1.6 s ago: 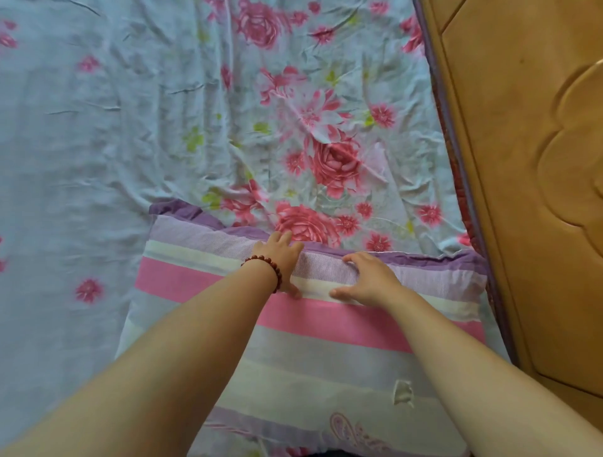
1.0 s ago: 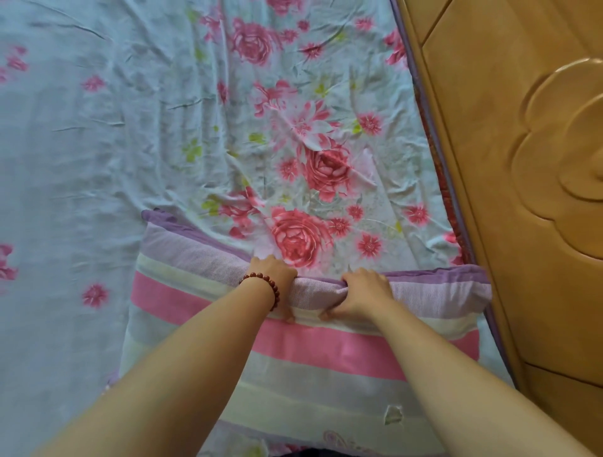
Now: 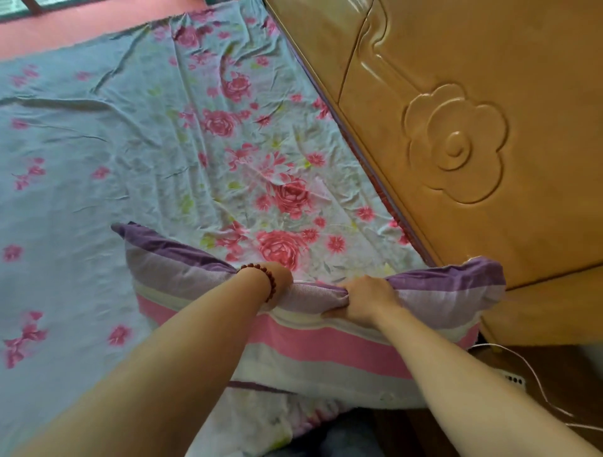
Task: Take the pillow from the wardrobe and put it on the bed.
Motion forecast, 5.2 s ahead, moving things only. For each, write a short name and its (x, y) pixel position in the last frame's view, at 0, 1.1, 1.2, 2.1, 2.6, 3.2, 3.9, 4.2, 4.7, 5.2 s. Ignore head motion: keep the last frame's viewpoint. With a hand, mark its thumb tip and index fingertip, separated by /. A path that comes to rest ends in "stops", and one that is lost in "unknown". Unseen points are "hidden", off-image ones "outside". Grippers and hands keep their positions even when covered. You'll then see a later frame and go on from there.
striped pink and purple pillow: (309, 337) (381, 276) (386, 272) (416, 241) (412, 245) (409, 239) (409, 207) (413, 201) (418, 203) (420, 203)
left hand: (272, 298)/(274, 293) (366, 196)/(375, 205) (371, 190)/(378, 200) (424, 167)/(436, 173) (413, 184)/(435, 176) (402, 170)/(403, 181) (426, 157)/(435, 150) (430, 143)/(443, 145) (446, 157)/(447, 155) (467, 182)/(456, 173)
right hand: (319, 316)/(342, 302) (405, 248)/(415, 255) (410, 242)/(417, 248) (448, 218)/(462, 225) (436, 239)/(458, 238) (439, 224)/(439, 222) (446, 191)/(460, 192) (458, 184)/(471, 186) (483, 185)/(475, 173) (471, 199)/(462, 188)

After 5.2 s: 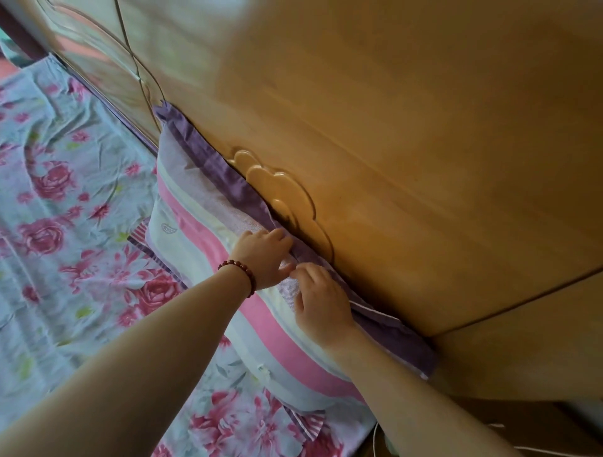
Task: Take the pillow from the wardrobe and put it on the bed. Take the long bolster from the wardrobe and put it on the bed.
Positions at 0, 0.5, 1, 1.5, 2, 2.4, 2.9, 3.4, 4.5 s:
striped pink and purple pillow: (262, 297) (262, 298) (240, 304) (240, 304) (240, 304) (240, 304) (240, 304) hidden hidden
left hand: (297, 261)/(287, 249) (293, 270)/(294, 239) (271, 288)/(271, 259) (261, 436)/(252, 374) outside unknown
right hand: (302, 288)/(291, 275) (307, 286)/(302, 275) (307, 312)/(310, 279) (275, 424)/(315, 373) outside unknown

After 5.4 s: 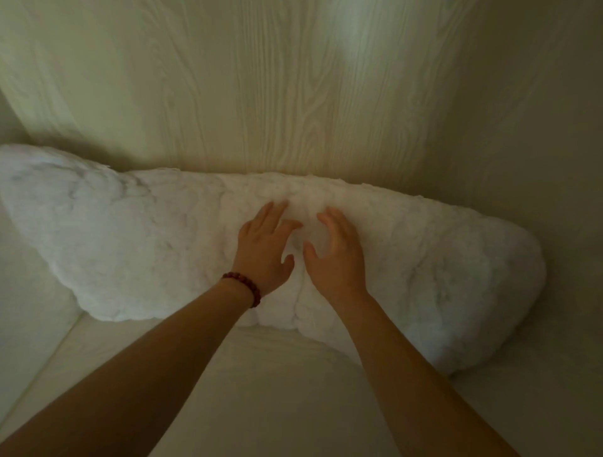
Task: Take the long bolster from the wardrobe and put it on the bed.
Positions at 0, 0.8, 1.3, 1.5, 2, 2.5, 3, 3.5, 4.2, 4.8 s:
long white fluffy bolster: (297, 254) (291, 272) (286, 308) (285, 352) outside outside hidden hidden hidden hidden
left hand: (294, 254)/(298, 219) (269, 272)/(274, 260) (258, 326)/(265, 320) (245, 391)/(252, 389) outside outside unknown
right hand: (304, 241)/(319, 213) (305, 255)/(307, 242) (313, 267)/(317, 283) (321, 343)/(327, 373) outside outside unknown

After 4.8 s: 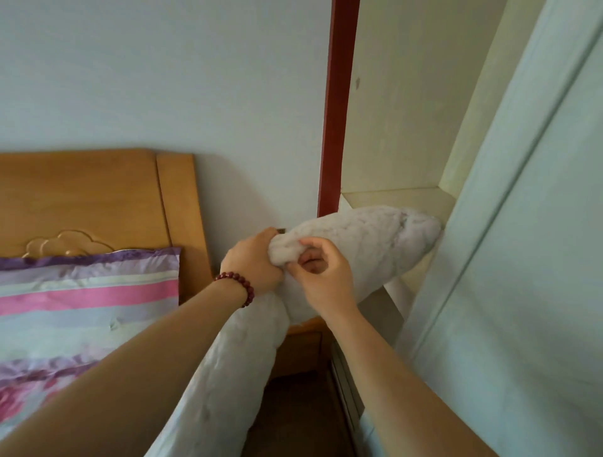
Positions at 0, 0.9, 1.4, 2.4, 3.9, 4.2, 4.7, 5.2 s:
long white fluffy bolster: (283, 287) (354, 305) (385, 311) (309, 217) (285, 168) (270, 162) (266, 161) (252, 162)
white sliding wardrobe door: (528, 273) (528, 273) outside (472, 178) (385, 133) (377, 130) (362, 122) (342, 128)
left hand: (282, 261)/(280, 250) (340, 268)/(329, 258) (374, 271)/(365, 256) (296, 193)/(293, 182) (271, 150)/(269, 143) (255, 146)/(254, 139) (253, 146)/(251, 139) (244, 150)/(241, 142)
right hand: (286, 258)/(298, 241) (430, 279)/(452, 254) (438, 289)/(472, 257) (361, 208)/(392, 190) (326, 159)/(343, 148) (324, 154)/(339, 146) (314, 146)/(321, 136) (262, 146)/(252, 122)

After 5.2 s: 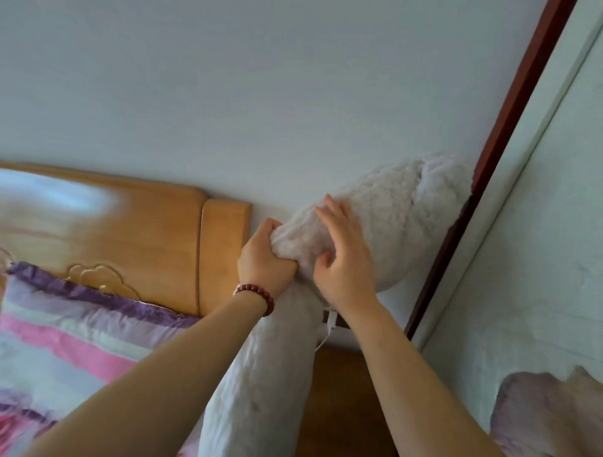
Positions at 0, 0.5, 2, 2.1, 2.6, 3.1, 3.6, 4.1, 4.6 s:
long white fluffy bolster: (300, 281) (167, 358) hidden hidden hidden hidden hidden hidden hidden
left hand: (294, 250)/(290, 239) (167, 325)/(168, 296) unknown
right hand: (327, 252)/(318, 206) (177, 302)/(179, 291) unknown

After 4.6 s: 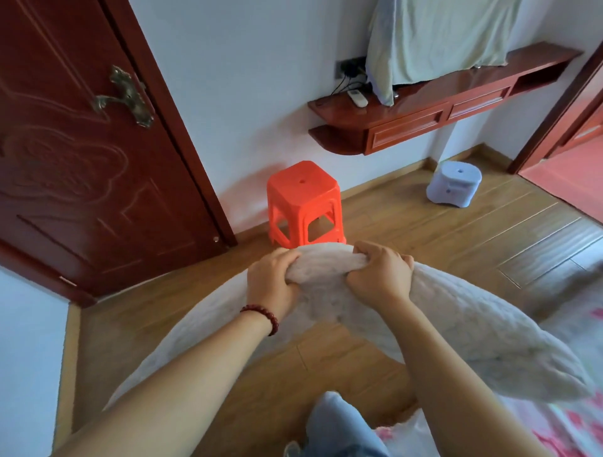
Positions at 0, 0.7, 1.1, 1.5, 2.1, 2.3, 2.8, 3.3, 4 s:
long white fluffy bolster: (323, 285) (454, 171) (530, 149) (599, 125) outside outside outside outside outside
left hand: (289, 278)/(300, 258) (428, 160)/(438, 155) (511, 140)/(519, 138) (580, 119)/(587, 120) outside outside outside outside outside
right hand: (361, 272)/(363, 270) (486, 168)/(486, 166) (563, 146)/(562, 144) outside outside outside outside outside outside

